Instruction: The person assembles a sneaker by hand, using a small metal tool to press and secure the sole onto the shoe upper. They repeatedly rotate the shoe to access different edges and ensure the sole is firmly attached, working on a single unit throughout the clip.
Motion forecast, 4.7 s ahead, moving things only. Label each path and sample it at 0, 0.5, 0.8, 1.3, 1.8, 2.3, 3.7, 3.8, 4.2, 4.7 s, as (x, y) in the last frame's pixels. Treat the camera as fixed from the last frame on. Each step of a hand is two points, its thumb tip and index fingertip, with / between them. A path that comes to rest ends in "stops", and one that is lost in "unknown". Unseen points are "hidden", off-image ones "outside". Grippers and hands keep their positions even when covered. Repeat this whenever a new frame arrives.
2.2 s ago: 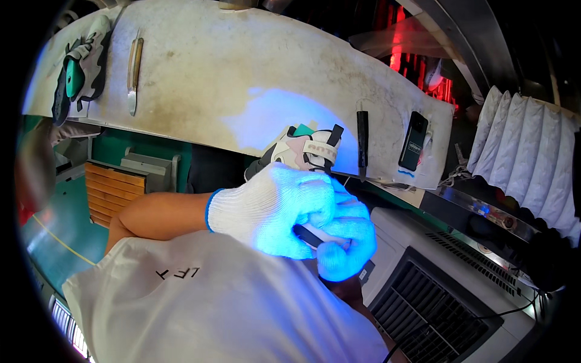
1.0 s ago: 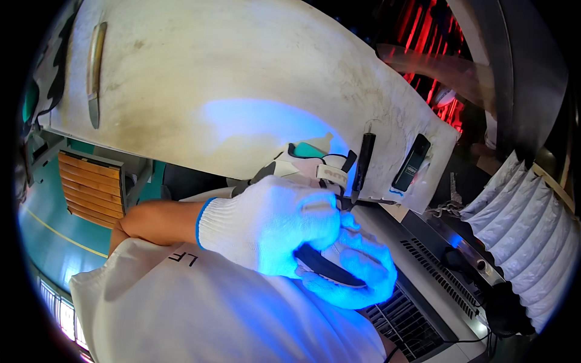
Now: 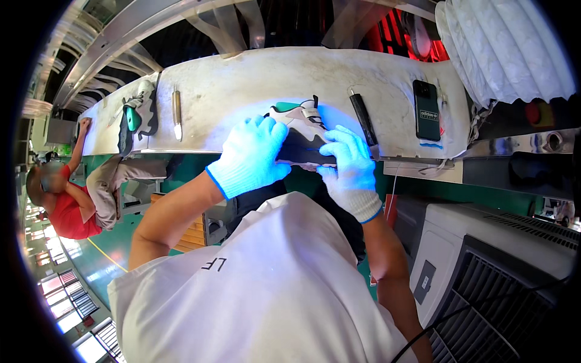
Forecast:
white, pink and black sneaker on a green last: (300, 136) (304, 136) (302, 135) (305, 138) (306, 137) (304, 144) (315, 103) (321, 107) (304, 113) (321, 114)
left hand: (285, 165)/(283, 138) (303, 164)/(293, 141) (303, 166)/(294, 144) (302, 167)/(294, 141) (308, 165)/(302, 143) (253, 130)/(259, 109) (295, 133)/(296, 89) (299, 135)/(298, 89) (283, 140)/(291, 92) (298, 136)/(299, 101)
right hand: (324, 166)/(327, 151) (320, 166)/(328, 149) (312, 168)/(328, 146) (325, 160)/(335, 128) (319, 162)/(328, 124) (342, 145)/(355, 134) (342, 150)/(354, 69) (324, 148)/(342, 72) (318, 154)/(329, 77) (323, 154)/(335, 82)

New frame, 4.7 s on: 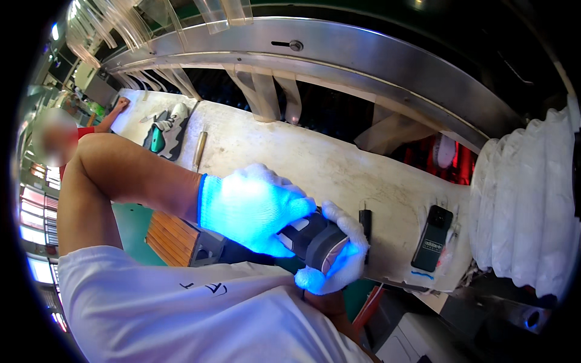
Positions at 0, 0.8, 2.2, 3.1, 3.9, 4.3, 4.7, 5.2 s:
white, pink and black sneaker on a green last: (314, 239) (345, 247) (263, 218) (250, 219) (258, 213) (255, 210) stops
black-handled metal blade tool: (365, 234) hidden (329, 235) (280, 229) (287, 218) (276, 207) (269, 205) (268, 213)
left hand: (287, 248)/(301, 214) (316, 258)/(317, 231) (244, 252)/(250, 186) (254, 252)/(254, 193) (252, 249)/(250, 191) (247, 239)/(247, 181) (247, 238)/(245, 173) (249, 231)/(238, 158)
right hand: (297, 282)/(340, 211) (357, 262)/(374, 228) (347, 197)/(341, 199) (344, 192)/(309, 204) (347, 175)/(313, 192) (306, 159)/(287, 180) (293, 159)/(283, 178) (262, 186)/(261, 193)

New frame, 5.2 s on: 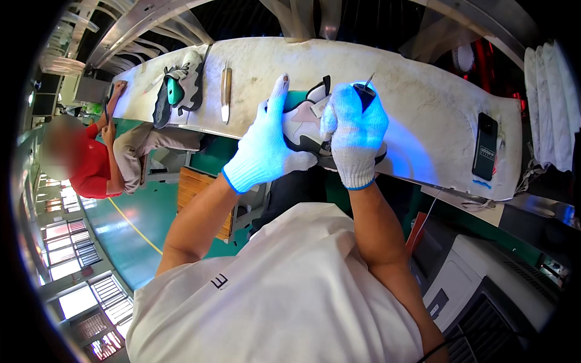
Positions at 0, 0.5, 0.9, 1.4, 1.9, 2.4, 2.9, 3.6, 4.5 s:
white, pink and black sneaker on a green last: (310, 127) (318, 131) (310, 122) (325, 121) (323, 112) (355, 124) (361, 129) (360, 132) (360, 137)
black-handled metal blade tool: (352, 113) (378, 118) (392, 121) (404, 124) (408, 149) (422, 140) (410, 138) (420, 133) (443, 142)
left hand: (309, 157)/(282, 77) (312, 156)/(285, 81) (313, 153)/(284, 88) (331, 113)/(316, 65) (360, 148)/(366, 111) (312, 142)/(318, 102) (351, 159)/(359, 81) (351, 166)/(370, 94) (353, 174)/(367, 106)
right hand: (333, 89)/(329, 99) (345, 152)/(358, 112) (327, 146)/(329, 113) (386, 96)/(382, 96) (393, 119)/(393, 112) (396, 107)/(392, 112) (386, 109)/(390, 118) (457, 109)/(429, 112) (386, 153)/(416, 122)

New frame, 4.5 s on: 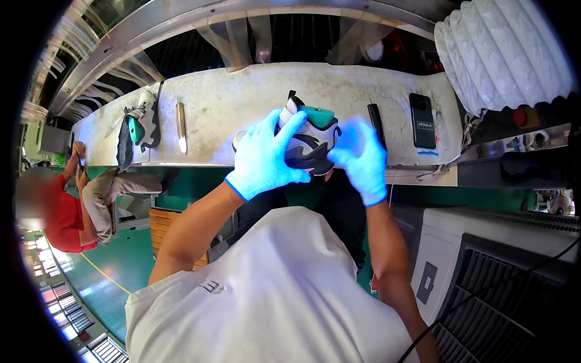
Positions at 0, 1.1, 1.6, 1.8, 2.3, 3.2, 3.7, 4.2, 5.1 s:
white, pink and black sneaker on a green last: (301, 141) (302, 142) (302, 142) (302, 145) (300, 138) (296, 165) (295, 179) (299, 162) (289, 183)
black-handled metal blade tool: (378, 127) (378, 123) (348, 154) (338, 158) (337, 149) (357, 130) (320, 125) (303, 115) (336, 117)
left hand: (304, 175)/(302, 113) (295, 172)/(297, 109) (301, 175)/(300, 114) (300, 177)/(303, 120) (305, 162)/(305, 111) (298, 181)/(289, 151) (288, 187)/(290, 170) (304, 177)/(297, 147) (278, 189)/(282, 179)
right hand: (328, 150)/(350, 117) (356, 112)/(371, 100) (353, 118)/(347, 125) (344, 128)/(339, 133) (338, 124)/(338, 127) (342, 119)/(342, 123) (306, 129)/(309, 136) (294, 128)/(295, 130) (316, 94)/(315, 101)

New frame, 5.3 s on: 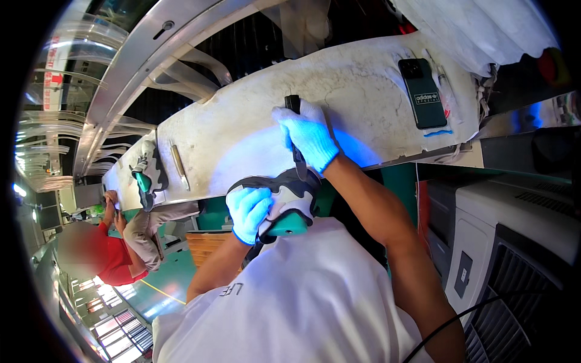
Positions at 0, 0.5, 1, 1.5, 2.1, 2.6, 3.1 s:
white, pink and black sneaker on a green last: (281, 201) (272, 154) (276, 127) (270, 128) (278, 129) (293, 141) hidden
black-handled metal blade tool: (296, 138) (343, 128) (350, 155) (323, 153) (372, 116) (365, 131) (365, 131)
left hand: (275, 208)/(270, 199) (274, 165)/(240, 130) (278, 158)/(250, 110) (274, 158)/(250, 109) (291, 153)/(266, 114) (243, 150)/(225, 127) (258, 144)/(248, 131)
right hand: (274, 109)/(280, 119) (326, 94)/(329, 107) (325, 140)/(331, 140) (304, 156)/(309, 134) (359, 110)/(376, 84) (313, 140)/(310, 116) unknown

